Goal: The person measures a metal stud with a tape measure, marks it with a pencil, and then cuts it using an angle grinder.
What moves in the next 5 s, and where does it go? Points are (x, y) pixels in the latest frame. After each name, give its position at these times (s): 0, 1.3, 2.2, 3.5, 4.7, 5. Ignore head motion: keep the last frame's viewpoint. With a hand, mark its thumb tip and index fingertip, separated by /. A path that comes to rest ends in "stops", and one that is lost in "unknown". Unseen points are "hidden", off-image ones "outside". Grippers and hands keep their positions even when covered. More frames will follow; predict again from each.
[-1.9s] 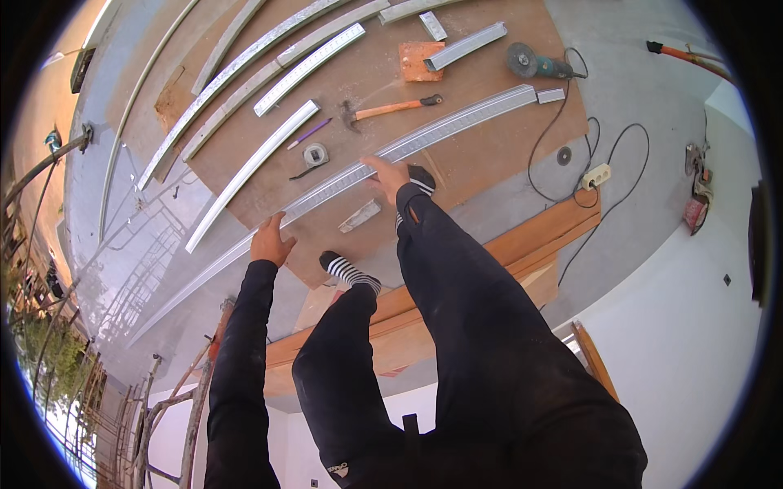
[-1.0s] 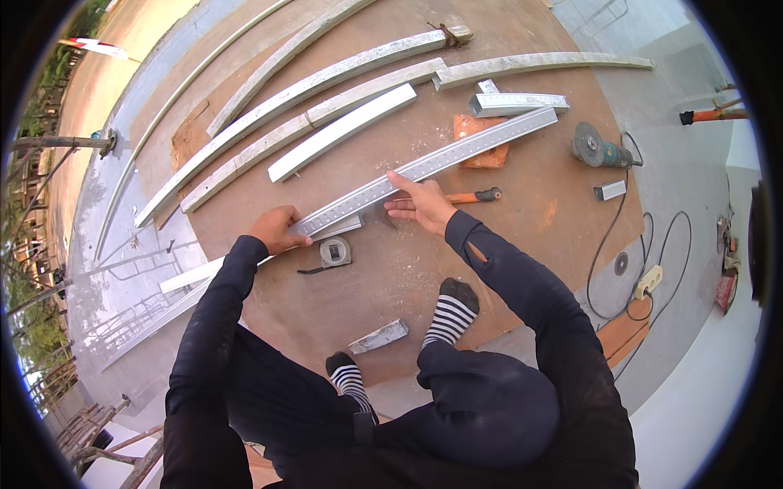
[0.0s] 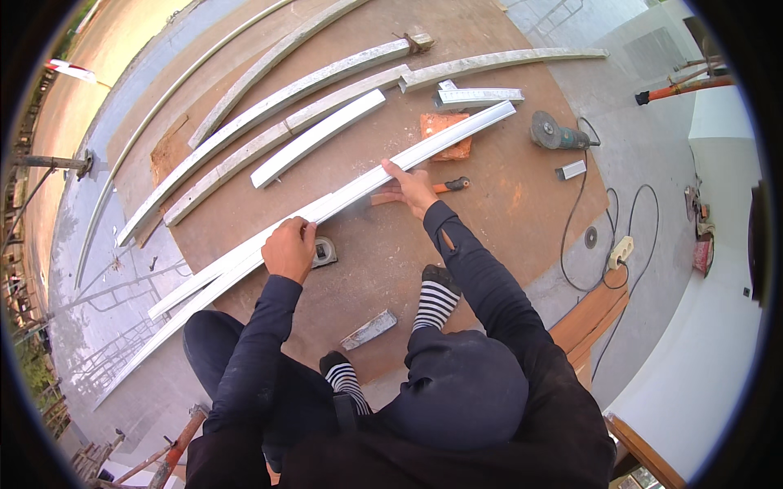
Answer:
long silver metal stud: (312, 215) (322, 210) (322, 210) (293, 233) (318, 215) (329, 209)
tape measure with green blade: (323, 252) (319, 240) (281, 234) stops
left hand: (312, 227)/(305, 229) (299, 221)/(320, 210) (283, 244)/(285, 216) (280, 251)/(278, 231) stops
right hand: (385, 164)/(386, 171) (329, 265)/(321, 224) (517, 104)/(518, 110) (410, 164)/(397, 154) (394, 178)/(381, 163) (453, 139)/(444, 125)

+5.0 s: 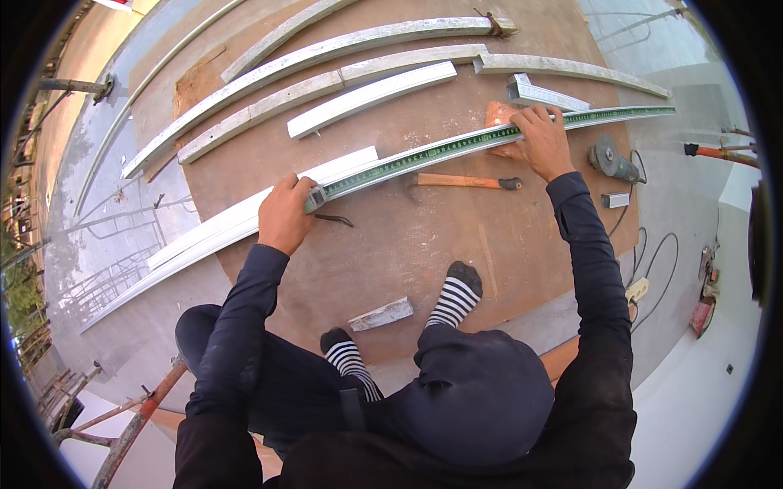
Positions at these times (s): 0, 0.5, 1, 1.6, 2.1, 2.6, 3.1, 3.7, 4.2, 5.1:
long silver metal stud: (373, 178) (380, 178) (391, 171) (397, 169) (413, 159) (395, 169) (398, 169) (393, 169) (388, 170) (385, 170)
purple pencil with white cap: hidden hidden hidden hidden hidden hidden (368, 255) (435, 121) (419, 132) (416, 135)
right hand: (519, 136)/(513, 119) (459, 155)/(452, 140) (451, 154)/(440, 139) (520, 136)/(517, 113) (615, 132)/(614, 120) (376, 210)/(367, 191) (413, 253)/(415, 247) (411, 131)/(402, 128) (400, 149)/(402, 148) (401, 148)/(402, 147)

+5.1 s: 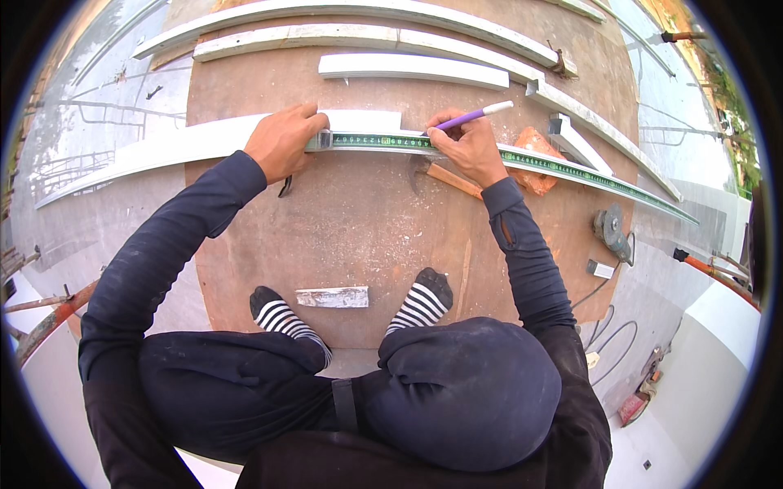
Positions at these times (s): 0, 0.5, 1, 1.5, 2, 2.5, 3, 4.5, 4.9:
long silver metal stud: (404, 147) (403, 141) (402, 142) (404, 141) (402, 142) (439, 145) (439, 145) (439, 145) (363, 137)
tape measure with green blade: (322, 141) (323, 171) (326, 174) (328, 173) (326, 175) (390, 209) (469, 191) (339, 240) (334, 207)
purple pencil with white cap: (467, 117) (474, 128) (466, 133) (464, 137) (480, 129) (469, 250) (503, 259) stops
left hand: (306, 153)/(317, 129) (308, 180)/(321, 156) (309, 181)/(323, 157) (311, 179)/(325, 156) (311, 181)/(327, 158) (380, 222)/(393, 196) (464, 203)/(478, 182) (357, 254)/(360, 242) (363, 191)/(362, 191)
right hand: (432, 130)/(432, 131) (435, 137)/(435, 135) (428, 143)/(431, 143) (428, 151)/(430, 151) (441, 133)/(438, 131) (445, 272)/(449, 266) (621, 221)/(603, 204) (472, 203)/(472, 196) (476, 173)/(480, 127)

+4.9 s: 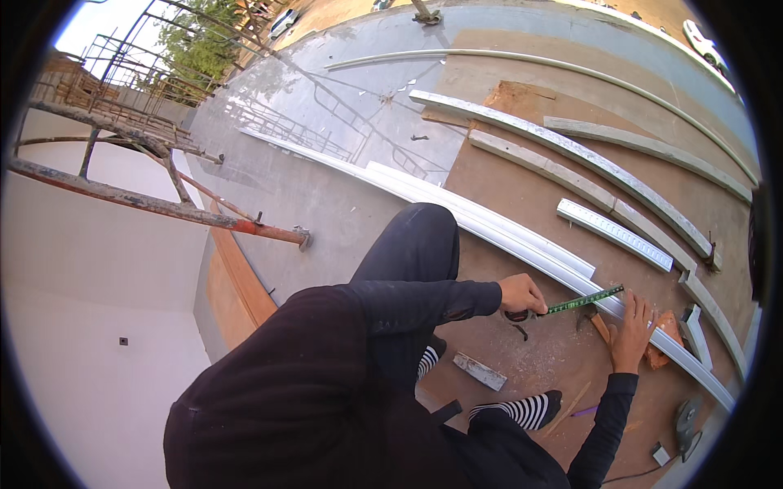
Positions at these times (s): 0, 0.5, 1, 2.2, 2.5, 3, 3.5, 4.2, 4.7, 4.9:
long silver metal stud: (557, 271) (553, 276) (637, 325) (695, 424) stops
tape measure with green blade: (519, 312) (515, 306) (505, 292) (540, 300) (542, 288) (523, 263) (501, 222) (502, 227) stops
left hand: (543, 311)/(541, 310) (531, 307)/(528, 306) (524, 291)/(520, 289) (524, 289)/(521, 282) (537, 286)/(534, 277) (510, 251)/(505, 247) (478, 202)/(475, 197) (483, 211)/(480, 207) stops
right hand: (616, 329)/(632, 294) (674, 358)/(692, 331) (610, 309)/(612, 304) (688, 383)/(681, 377) (670, 351)/(661, 345) (683, 345)/(673, 341) (683, 337)/(674, 337) (678, 337)/(669, 346) (678, 341)/(671, 341) (679, 340)/(673, 340)

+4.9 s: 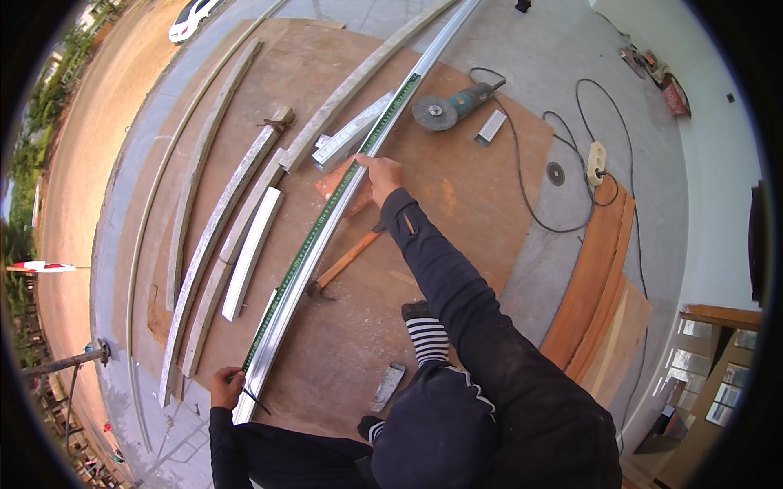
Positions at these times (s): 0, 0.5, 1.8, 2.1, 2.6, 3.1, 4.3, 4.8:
long silver metal stud: (325, 230) (290, 248) (299, 315) (289, 303) (246, 317) (266, 282) (293, 297) (237, 336)
tape measure with green blade: (236, 379) (228, 416) (240, 424) (234, 425) (236, 419) (241, 410) (260, 380) (275, 352)
left hand: (241, 376)/(241, 372) (234, 417)/(230, 409) (251, 420)/(248, 420) (251, 422)/(247, 423) (248, 421)/(244, 420) (251, 414)/(246, 413) (268, 379)/(263, 379) (279, 351)/(274, 353)
right hand: (358, 152)/(360, 158) (371, 129)/(382, 134) (393, 109)/(396, 115) (387, 116)/(390, 127) (305, 273)/(315, 280) (312, 250)/(319, 256) (306, 279)/(315, 282) (328, 235)/(334, 236)

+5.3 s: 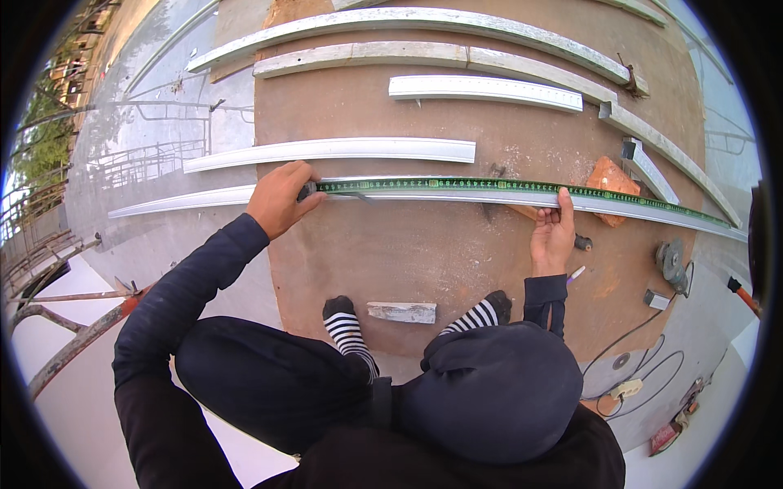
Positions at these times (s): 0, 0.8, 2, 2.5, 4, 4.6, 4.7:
long silver metal stud: (453, 194) (413, 173) (338, 174) (320, 172) (383, 172) (331, 172) (324, 172)
tape measure with green blade: (307, 189) (247, 168) (230, 174) (206, 180) (212, 174) stops
purple pencil with white cap: (574, 276) (574, 276) (574, 276) (574, 276) (574, 276) (560, 291) (546, 274)
left hand: (319, 197)/(311, 182) (249, 174)/(248, 160) (236, 180)/(231, 172) (215, 181)/(212, 173) (206, 182)/(208, 174) (211, 183)/(213, 175) (212, 184)/(214, 176)
right hand: (565, 192)/(561, 193) (565, 182)/(558, 183) (582, 183)/(578, 185) (584, 183)/(580, 184) (584, 267)/(597, 273) (564, 281)/(567, 295) (555, 271)/(561, 279)

